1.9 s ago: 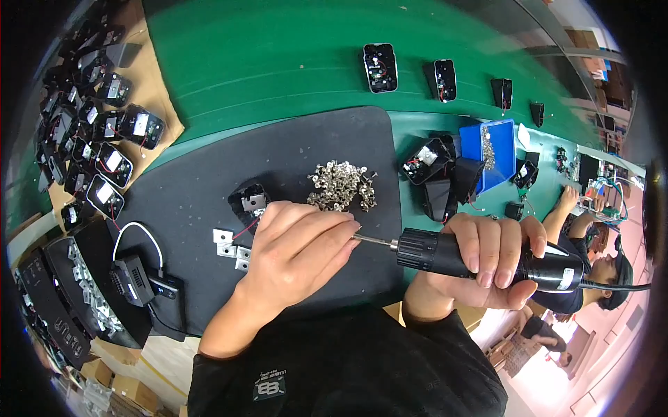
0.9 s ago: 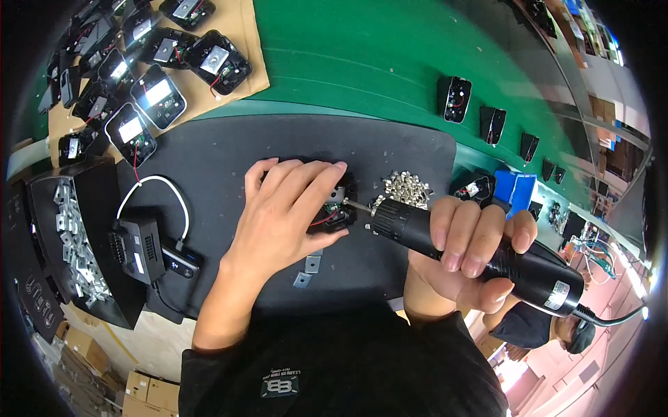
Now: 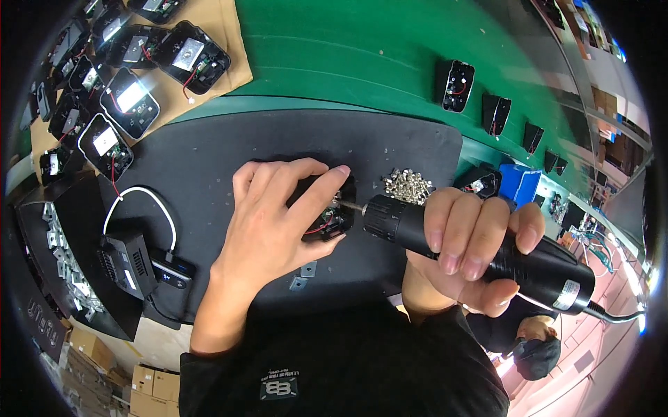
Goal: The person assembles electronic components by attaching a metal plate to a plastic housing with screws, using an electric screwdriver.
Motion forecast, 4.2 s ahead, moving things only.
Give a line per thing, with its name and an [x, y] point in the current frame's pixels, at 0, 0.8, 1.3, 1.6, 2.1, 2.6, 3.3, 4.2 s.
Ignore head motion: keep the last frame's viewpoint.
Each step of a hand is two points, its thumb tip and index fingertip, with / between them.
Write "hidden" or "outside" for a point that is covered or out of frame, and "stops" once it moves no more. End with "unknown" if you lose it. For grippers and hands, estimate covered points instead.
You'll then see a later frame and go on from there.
black electric screwdriver: [475, 250] [520, 304] [495, 303] [518, 303] [527, 288] [510, 273] stops
black plastic housing: [326, 206] [327, 197] [496, 204] [478, 199] [467, 207] stops
black plastic housing: [456, 85] [456, 85] [456, 85] [456, 85] [456, 85] [456, 85] [456, 85] [371, 83]
small metal plate: hidden [326, 188] [500, 197] hidden hidden hidden hidden hidden
small metal plate: [262, 222] [262, 222] [262, 222] [264, 222] [266, 223] [268, 223] [427, 49] [374, 75]
left hand: [329, 231]/[343, 176] [323, 220]/[341, 153] [464, 217]/[517, 181] [456, 209]/[513, 181] [300, 214]/[316, 167] [258, 235]/[261, 216] [412, 51]/[412, 36] [361, 75]/[362, 53]
right hand: [508, 310]/[533, 241] [518, 351]/[552, 308] [481, 327]/[500, 299] [499, 329]/[521, 292] [538, 314]/[547, 280] [532, 300]/[540, 259] [515, 300]/[513, 266] [512, 305]/[513, 272]

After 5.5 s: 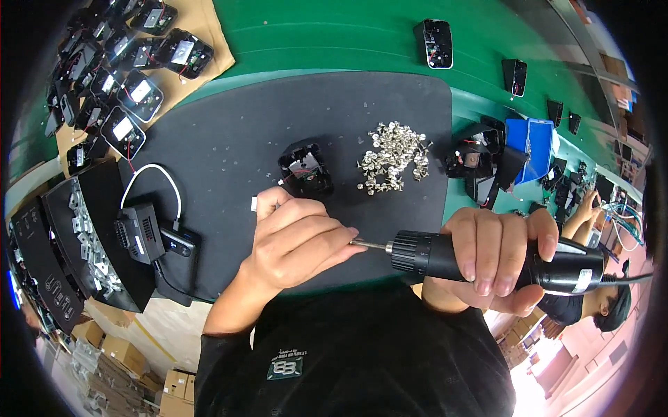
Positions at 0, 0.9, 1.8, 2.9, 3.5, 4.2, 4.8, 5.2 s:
black electric screwdriver: [496, 261] [435, 205] [458, 219] [521, 269] [520, 218] [528, 222] [519, 254] [523, 253]
black plastic housing: [305, 170] [312, 178] [320, 179] [476, 156] [478, 149] stops
black plastic housing: [435, 44] [435, 44] [435, 44] [435, 44] [435, 44] [435, 44] [435, 44] [339, 34]
small metal plate: [304, 166] hidden [323, 165] hidden [476, 145] stops
small metal plate: [290, 210] [290, 210] [290, 210] [290, 210] [290, 210] [278, 192] [372, 26] [347, 28]
left hand: [354, 249]/[345, 234] [322, 203]/[315, 142] [325, 201]/[327, 143] [447, 168]/[500, 133] [284, 237]/[283, 199] [270, 207]/[266, 194] [356, 32]/[350, 20] [338, 28]/[329, 11]
right hand: [543, 303]/[550, 245] [462, 282]/[507, 192] [450, 291]/[500, 231] [516, 306]/[532, 275] [539, 245]/[555, 200] [544, 263]/[561, 220] [509, 293]/[529, 258] [514, 292]/[534, 258]

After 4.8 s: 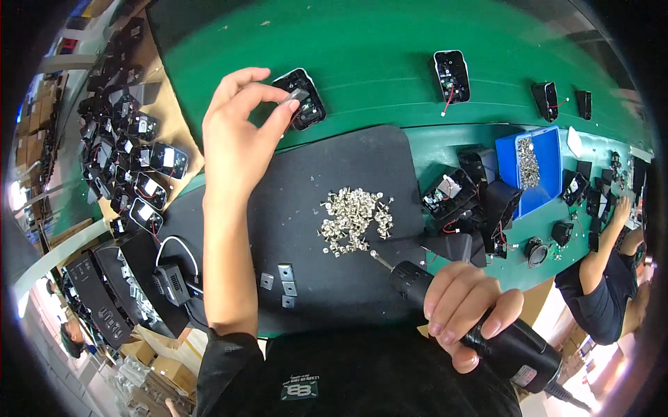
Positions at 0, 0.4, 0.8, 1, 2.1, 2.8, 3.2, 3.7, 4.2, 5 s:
black electric screwdriver: [475, 323] [482, 321] [480, 310] [477, 316] [482, 316] [474, 312] [440, 332] [403, 317] [308, 295] [288, 280]
black plastic housing: [301, 99] [281, 110] [270, 237] [270, 237] [270, 237] [270, 237] [270, 237] [270, 237] [281, 241] [282, 238]
small metal plate: [297, 97] [284, 102] [272, 233] [272, 233] [272, 233] [272, 233] [272, 233] [277, 233] [281, 233] hidden
left hand: [288, 107]/[278, 97] [276, 105]/[267, 88] [277, 256]/[256, 220] [330, 286]/[324, 255] [369, 275]/[365, 263] [369, 277]/[363, 264] [351, 284]/[339, 272] [305, 297]/[287, 240] [296, 260]/[278, 209] [298, 261]/[284, 208]
right hand: [454, 365]/[486, 330] [460, 365]/[494, 329] [488, 360]/[517, 310] [489, 366]/[516, 317] [490, 366]/[518, 316] [492, 365]/[518, 315] [455, 390]/[487, 339] [431, 382]/[459, 323] [322, 366]/[322, 298] [277, 345]/[295, 305]

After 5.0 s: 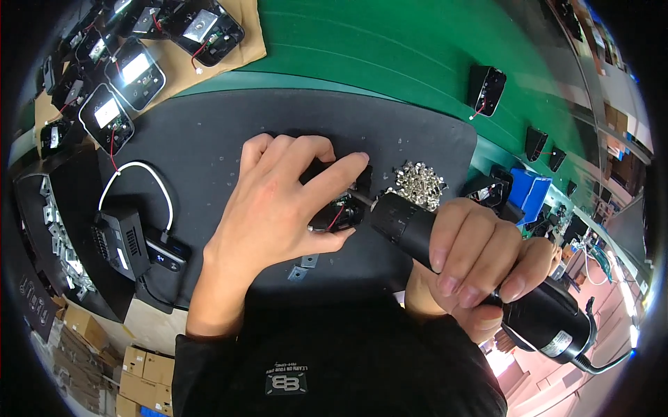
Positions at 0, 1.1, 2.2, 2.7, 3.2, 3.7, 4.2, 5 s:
black electric screwdriver: [480, 269] [493, 322] [541, 250] [528, 294] [496, 302] [502, 287] [498, 287] [486, 330]
black plastic housing: [338, 198] [490, 164] [483, 183] stops
black plastic housing: [486, 91] [486, 91] [486, 91] [486, 91] [486, 91] [422, 47] [325, 192] [343, 205]
small metal plate: hidden hidden [317, 233] [319, 223] [458, 77] [447, 46] [411, 91] [334, 192]
left hand: [336, 228]/[355, 162] [458, 177]/[505, 147] [289, 254]/[320, 235] [309, 224]/[315, 216] [436, 78]/[443, 64] [435, 45]/[442, 22] [316, 176]/[325, 152] [347, 283]/[346, 271]
right hand: [485, 337]/[515, 292] [474, 349]/[492, 332] [539, 246]/[560, 219] [517, 323]/[535, 286] [466, 334]/[494, 303] [471, 324]/[499, 286] [484, 316]/[506, 280] [504, 371]/[536, 336]

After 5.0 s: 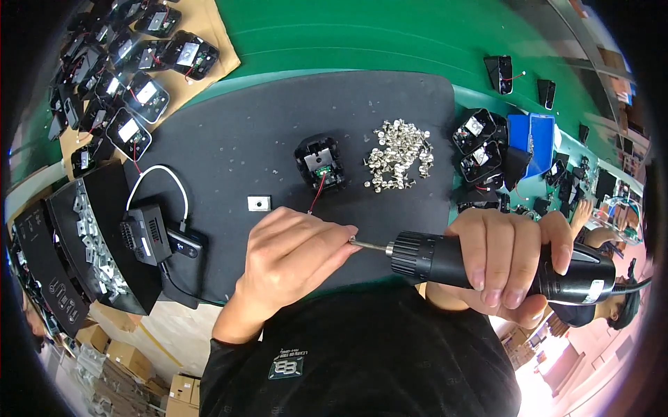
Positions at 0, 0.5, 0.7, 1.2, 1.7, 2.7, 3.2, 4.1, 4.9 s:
black electric screwdriver: [501, 266] [504, 257] [507, 254] [507, 234] [486, 190] [446, 191] [518, 258] [506, 269] [529, 193]
black plastic housing: [320, 165] [320, 165] [320, 165] [320, 165] [320, 165] [321, 180] [337, 160] [491, 148] [477, 144]
small metal plate: [318, 160] [318, 160] [318, 160] [318, 160] hidden hidden [330, 147] hidden [476, 140]
small metal plate: [259, 203] [259, 203] [259, 203] [259, 203] [259, 203] [259, 203] [259, 203] [259, 203] [277, 206]
left hand: [350, 248]/[344, 232] [351, 241]/[348, 227] [356, 242]/[348, 223] [353, 233]/[344, 214] [339, 220]/[326, 150] [329, 203]/[335, 140] [340, 187]/[338, 113] [461, 178]/[500, 134] [268, 229]/[262, 203]
right hand: [536, 318]/[567, 262] [548, 307]/[572, 250] [535, 307]/[564, 249] [531, 290]/[559, 232] [531, 249]/[557, 156] [444, 248]/[484, 191] [493, 305]/[527, 267] [491, 303]/[507, 277] [532, 215]/[568, 167]

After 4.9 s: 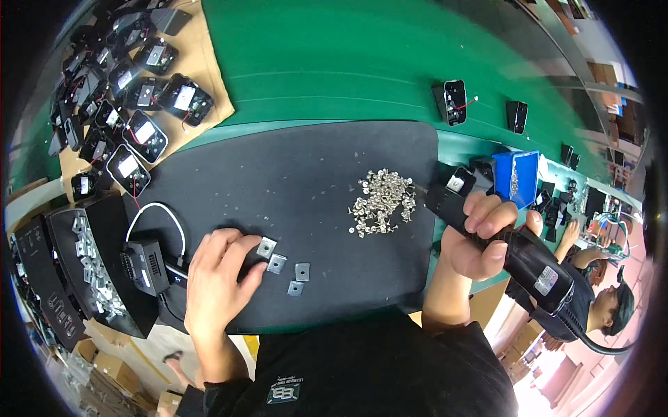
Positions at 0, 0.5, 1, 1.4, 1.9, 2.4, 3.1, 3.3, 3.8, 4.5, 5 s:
black electric screwdriver: [499, 240] [508, 271] [479, 305] [490, 306] [478, 292] [486, 296] [478, 319] [486, 318] [492, 322] [470, 286] [427, 262]
black plastic housing: [451, 102] [451, 102] [451, 102] [434, 99] [326, 188] [302, 211] [302, 211] [302, 211] [302, 211] [302, 211] [314, 235]
small metal plate: [266, 247] [272, 251] [419, 106] [428, 93] [373, 137] [300, 202] [300, 202] [300, 202] [300, 202] [300, 202] [319, 223]
left hand: [258, 267]/[252, 244] [267, 258]/[264, 247] [418, 116]/[413, 106] [420, 92]/[419, 76] [324, 176]/[325, 154] [317, 270]/[317, 250] [353, 290]/[348, 278] [358, 305]/[352, 292] [369, 319]/[359, 299] [306, 244]/[295, 175] [325, 256]/[323, 199]
right hand: [500, 261]/[541, 212] [516, 315]/[549, 267] [463, 340]/[485, 307] [475, 339]/[493, 308] [490, 316]/[497, 277] [508, 329]/[531, 285] [502, 364]/[533, 321] [519, 358]/[549, 319] [537, 338]/[556, 320] [495, 333]/[528, 278] [460, 318]/[492, 238]

